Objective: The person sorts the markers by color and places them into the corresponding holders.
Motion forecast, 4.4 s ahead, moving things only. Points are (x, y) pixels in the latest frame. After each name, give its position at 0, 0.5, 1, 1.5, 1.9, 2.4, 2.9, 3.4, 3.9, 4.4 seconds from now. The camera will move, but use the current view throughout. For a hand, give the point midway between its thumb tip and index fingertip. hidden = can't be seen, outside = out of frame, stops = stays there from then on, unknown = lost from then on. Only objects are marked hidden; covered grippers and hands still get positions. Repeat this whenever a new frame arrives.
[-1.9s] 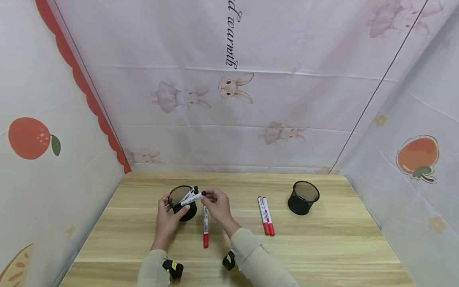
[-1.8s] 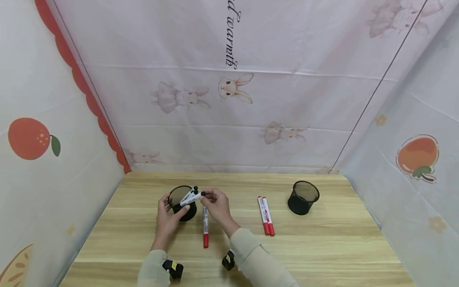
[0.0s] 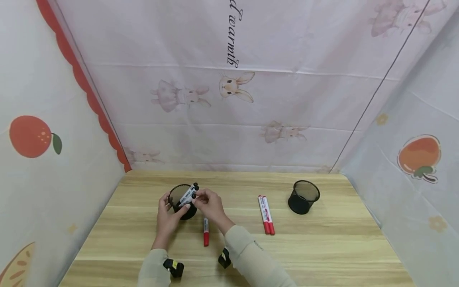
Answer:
left hand: (176, 198) (172, 197) (173, 206) (177, 212) (185, 217) (197, 219) (203, 218) (207, 219) stops
right hand: (192, 198) (198, 201) (211, 208) (219, 212) (227, 211) (237, 210) (249, 208) (263, 206) (277, 207) (288, 207)

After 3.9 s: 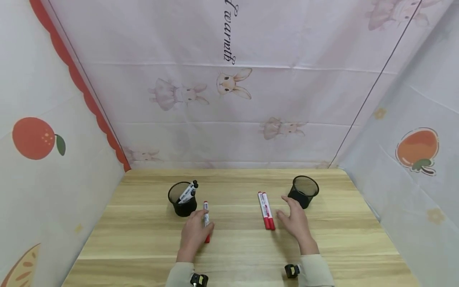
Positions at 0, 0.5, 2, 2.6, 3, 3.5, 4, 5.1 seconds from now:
white marker with red cap: (207, 221) (207, 221) (207, 218) (206, 221) (207, 221) (208, 220) (208, 220) (227, 211)
left hand: (208, 216) (210, 216) (206, 209) (204, 208) (205, 207) (205, 210) (206, 207) (220, 199)
right hand: (276, 203) (288, 204) (307, 190) (303, 191) (300, 194) stops

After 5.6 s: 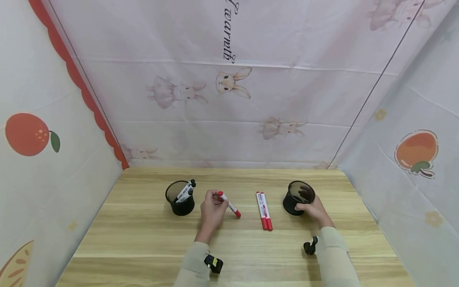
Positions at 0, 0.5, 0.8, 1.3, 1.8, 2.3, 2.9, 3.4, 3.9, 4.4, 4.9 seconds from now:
white marker with red cap: (229, 205) (234, 200) (239, 198) (249, 194) (259, 193) (267, 193) (276, 190) (278, 191) (285, 191) (289, 191) (290, 191)
left hand: (221, 197) (224, 198) (228, 198) (237, 195) (247, 193) (256, 193) (264, 189) (266, 189) (274, 188) (278, 186) (279, 187)

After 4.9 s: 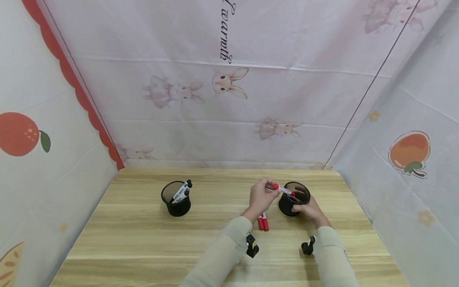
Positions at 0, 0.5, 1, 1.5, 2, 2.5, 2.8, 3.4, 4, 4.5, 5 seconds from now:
white marker with red cap: (260, 220) (260, 220) (260, 220) (260, 220) (260, 220) (260, 220) (260, 220) (260, 220) (260, 220) (262, 210) (263, 212)
left hand: (275, 187) (278, 190) (278, 189) (280, 189) (280, 189) (277, 189) (275, 195) (268, 201) (259, 204) (257, 207) (254, 212)

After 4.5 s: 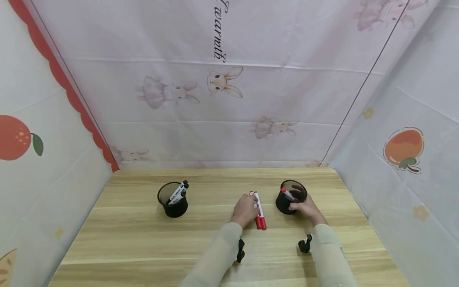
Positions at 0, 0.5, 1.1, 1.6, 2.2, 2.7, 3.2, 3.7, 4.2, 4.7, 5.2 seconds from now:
white marker with red cap: (256, 212) (252, 213) (249, 213) (253, 207) (254, 203) (257, 196) (260, 192) (263, 190) (266, 186) (270, 182) (276, 183)
left hand: (254, 206) (251, 211) (249, 211) (253, 204) (254, 193) (254, 186) (258, 183) (259, 182) (261, 181) (263, 179) (267, 180)

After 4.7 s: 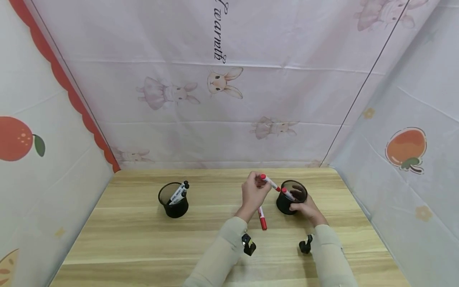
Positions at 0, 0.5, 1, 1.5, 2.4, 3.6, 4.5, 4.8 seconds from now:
white marker with red cap: (271, 183) (277, 183) (277, 183) (281, 185) (285, 188) (288, 194) stops
left hand: (264, 180) (268, 180) (269, 180) (273, 181) (278, 183) (277, 184) (268, 199) (266, 201)

